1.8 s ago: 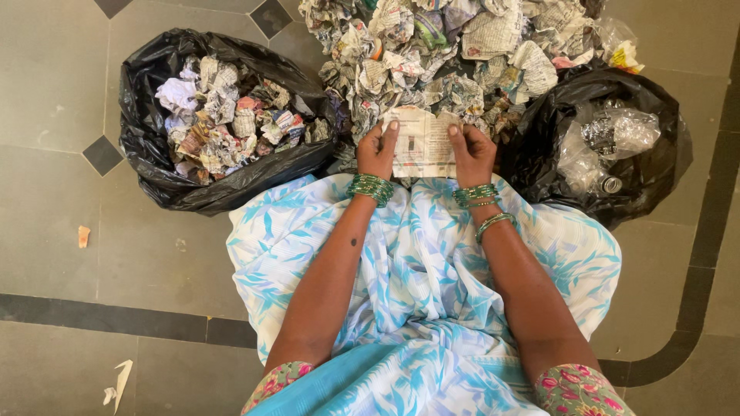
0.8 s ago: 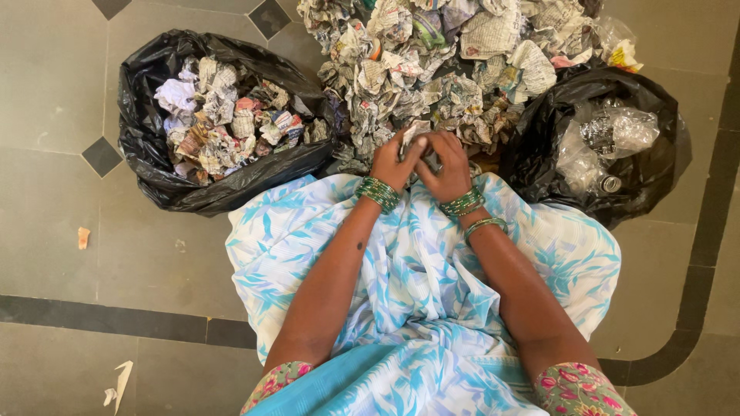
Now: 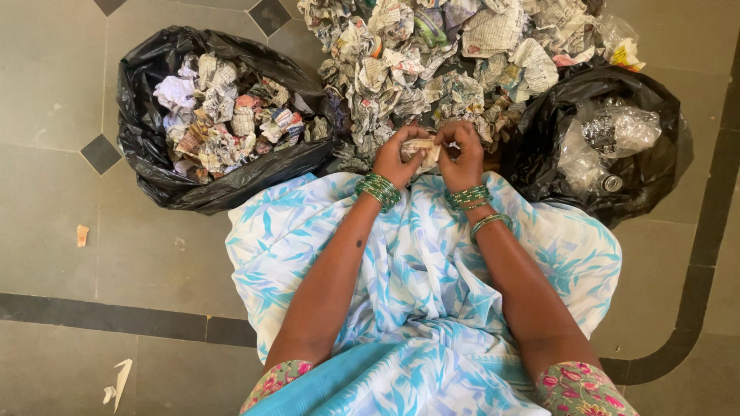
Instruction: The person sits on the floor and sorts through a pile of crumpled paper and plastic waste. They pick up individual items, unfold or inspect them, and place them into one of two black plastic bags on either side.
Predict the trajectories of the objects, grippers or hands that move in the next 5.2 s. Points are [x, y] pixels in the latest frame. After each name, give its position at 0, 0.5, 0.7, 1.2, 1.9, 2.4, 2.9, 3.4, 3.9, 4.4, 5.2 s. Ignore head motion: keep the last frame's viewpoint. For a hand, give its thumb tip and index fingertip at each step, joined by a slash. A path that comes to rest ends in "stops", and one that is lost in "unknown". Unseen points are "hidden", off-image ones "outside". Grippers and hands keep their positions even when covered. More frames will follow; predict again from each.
small printed paper scrap: [421, 150] [425, 143] [424, 140] [415, 147] [415, 139] [415, 147] [398, 137] [235, 104] [199, 121] hidden hidden
long newspaper strip: [456, 96] [456, 96] [456, 96] [456, 96] [456, 96] [456, 96] [456, 96] [456, 96] [456, 96] [455, 104] [419, 137]
left hand: [424, 151]/[423, 135] [423, 145]/[417, 137] [425, 145]/[422, 136] [406, 140]/[406, 135] [411, 139]/[415, 139] [422, 149]/[420, 148] [395, 131]/[396, 136] [235, 106]/[233, 100] [204, 123]/[186, 127] [332, 122]/[322, 112] [414, 153]/[415, 122]
right hand: [439, 145]/[441, 139] [432, 142]/[428, 130] [432, 143]/[435, 131] [423, 148]/[416, 139] [420, 150]/[419, 132] [429, 150]/[426, 136] [421, 143]/[428, 115] [468, 142]/[479, 103] [456, 141]/[467, 104] [444, 138]/[448, 119] [432, 143]/[445, 118]

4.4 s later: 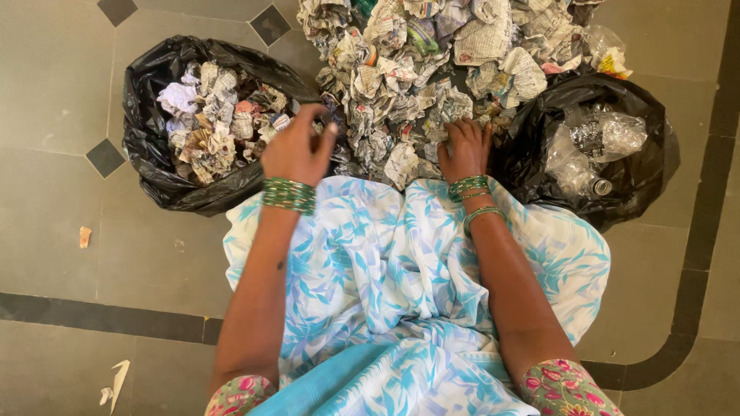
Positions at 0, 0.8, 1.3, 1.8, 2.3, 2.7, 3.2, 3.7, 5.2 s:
long newspaper strip: [451, 107] [416, 138] [418, 126] [419, 136] [426, 134] [423, 135] [422, 123] [422, 137] [406, 156]
left hand: [332, 124]/[322, 114] [411, 155]/[412, 126] [361, 124]/[366, 116] [324, 119]/[327, 108] [363, 113]/[352, 105] [318, 108]/[334, 129] [319, 110]/[336, 134] [406, 137]/[413, 133] [400, 132]/[394, 122]
right hand: [442, 142]/[445, 123] [430, 146]/[442, 121] [483, 128]/[479, 122] [504, 119]/[515, 109] [510, 114]/[526, 104] [531, 112]/[544, 106] [515, 117]/[565, 102] [459, 138]/[459, 101] [400, 170]/[408, 139]

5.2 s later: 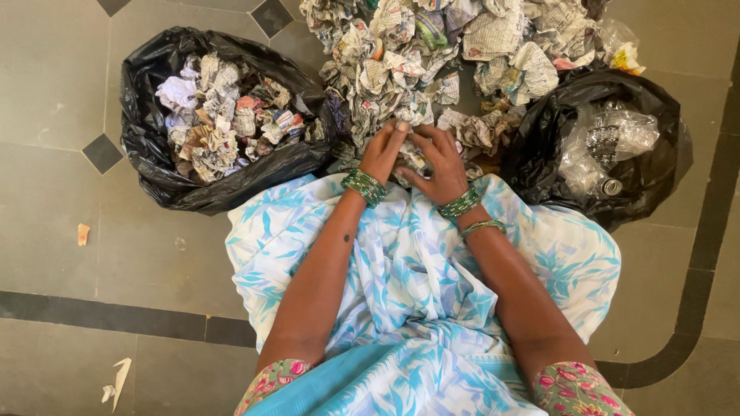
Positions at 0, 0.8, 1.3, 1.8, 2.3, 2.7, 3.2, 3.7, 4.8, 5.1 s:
long newspaper strip: [412, 156] [429, 143] [421, 142] [415, 149] [412, 145] [412, 140] [417, 148] [414, 146] [179, 115] [179, 115]
white and grey newspaper scrap: [408, 170] [408, 170] [408, 170] [408, 170] [408, 170] [408, 170] [408, 170] [408, 170] [408, 170] [426, 152]
left hand: [405, 129]/[398, 118] [423, 147]/[426, 133] [419, 141]/[420, 128] [421, 148]/[419, 133] [415, 138]/[421, 142] [416, 136]/[421, 139] [413, 140]/[421, 147] [416, 140]/[410, 142] [224, 134]/[177, 112] [272, 116]/[238, 82]
right hand: [404, 169]/[414, 138] [436, 147]/[447, 136] [422, 153]/[429, 128] [432, 142]/[423, 128] [429, 143]/[418, 126] [425, 146]/[416, 122] [423, 145]/[417, 130] [422, 145]/[416, 131] [405, 185]/[401, 146] [434, 150]/[436, 136]

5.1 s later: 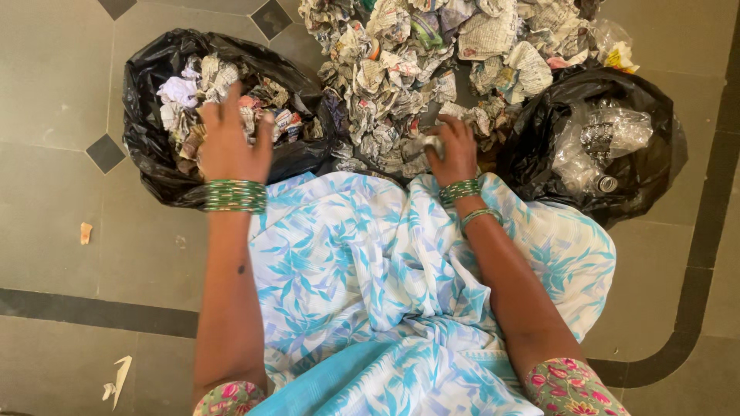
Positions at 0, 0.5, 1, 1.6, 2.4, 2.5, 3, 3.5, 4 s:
white and grey newspaper scrap: [421, 150] [421, 144] [412, 148] [411, 149] [408, 141] [400, 140] [420, 143] [403, 141] [416, 147]
left hand: [269, 116]/[236, 84] [416, 146]/[407, 141] [387, 130]/[387, 126] [377, 119]/[373, 114] [401, 140]/[403, 121] [391, 135]/[392, 117] [407, 131]/[426, 133] [403, 146]/[408, 124] [414, 151]/[414, 130]
right hand: [430, 151]/[432, 136] [413, 155]/[418, 128] [419, 144]/[430, 137] [431, 138]/[437, 128] [408, 164]/[408, 135] [407, 169]/[401, 138] [429, 148]/[436, 126] [412, 157]/[409, 141] [423, 153]/[417, 137]

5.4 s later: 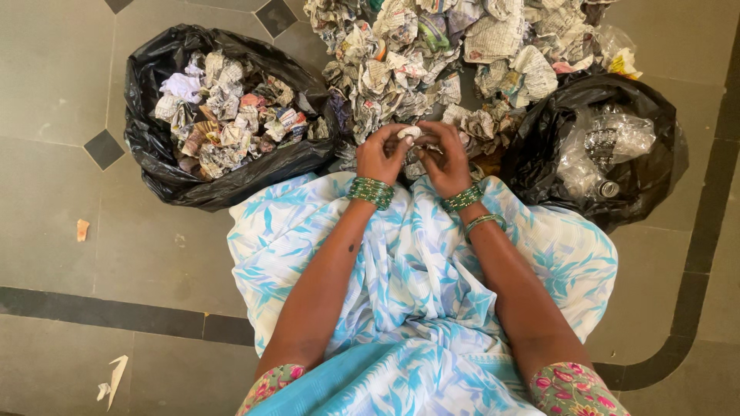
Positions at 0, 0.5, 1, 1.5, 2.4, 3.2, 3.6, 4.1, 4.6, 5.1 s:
orange and white scrap: [379, 51] [379, 51] [379, 51] [379, 51] hidden [406, 135] [411, 144] [414, 142] [417, 140] [418, 146]
left hand: [409, 140]/[407, 128] [240, 139]/[229, 125] [274, 125]/[252, 106] [387, 135]/[385, 120] [386, 134]/[385, 124] [407, 146]/[403, 134] [403, 149]/[412, 130] [411, 148]/[413, 128] stops
right hand: [420, 154]/[420, 127] [426, 149]/[418, 136] [425, 149]/[418, 137] [429, 124]/[421, 110] [376, 83]/[369, 49] [425, 150]/[437, 116] [423, 145]/[421, 131] [422, 150]/[426, 140] [423, 147]/[423, 137] [422, 150]/[422, 149]

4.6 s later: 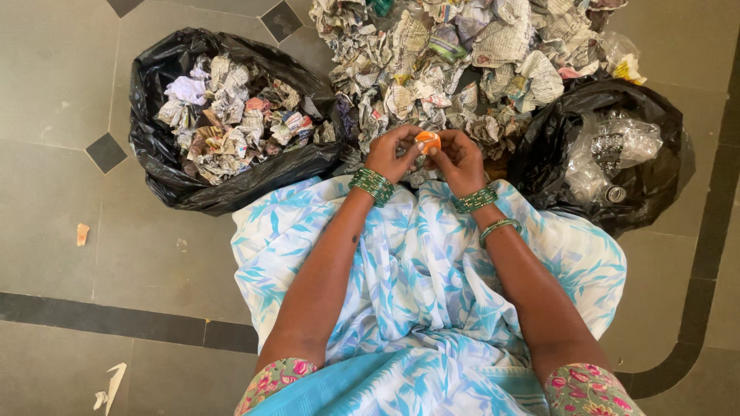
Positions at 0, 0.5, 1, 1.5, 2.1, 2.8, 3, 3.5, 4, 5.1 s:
orange and white scrap: [427, 142] [427, 149] [430, 152] [416, 131] [249, 104] [244, 122] stops
teal plastic wrapper: [380, 6] [380, 6] [380, 6] [380, 6] [380, 6] [380, 6] [380, 6] [380, 6] outside [444, 149]
left hand: [423, 146]/[421, 133] [421, 150]/[423, 134] [424, 152]/[426, 137] [412, 130]/[411, 119] [239, 99]/[231, 91] [344, 100]/[334, 82] [389, 114]/[386, 96] [403, 127]/[401, 111] [406, 127]/[403, 112] [436, 157]/[440, 141]
right hand: [433, 149]/[433, 139] [432, 152]/[432, 151] [437, 146]/[431, 148] [437, 144]/[429, 137] [427, 148]/[425, 135] [423, 152]/[421, 139] [428, 144]/[425, 130] [376, 17]/outside [382, 18]/outside [440, 145]/[451, 135]

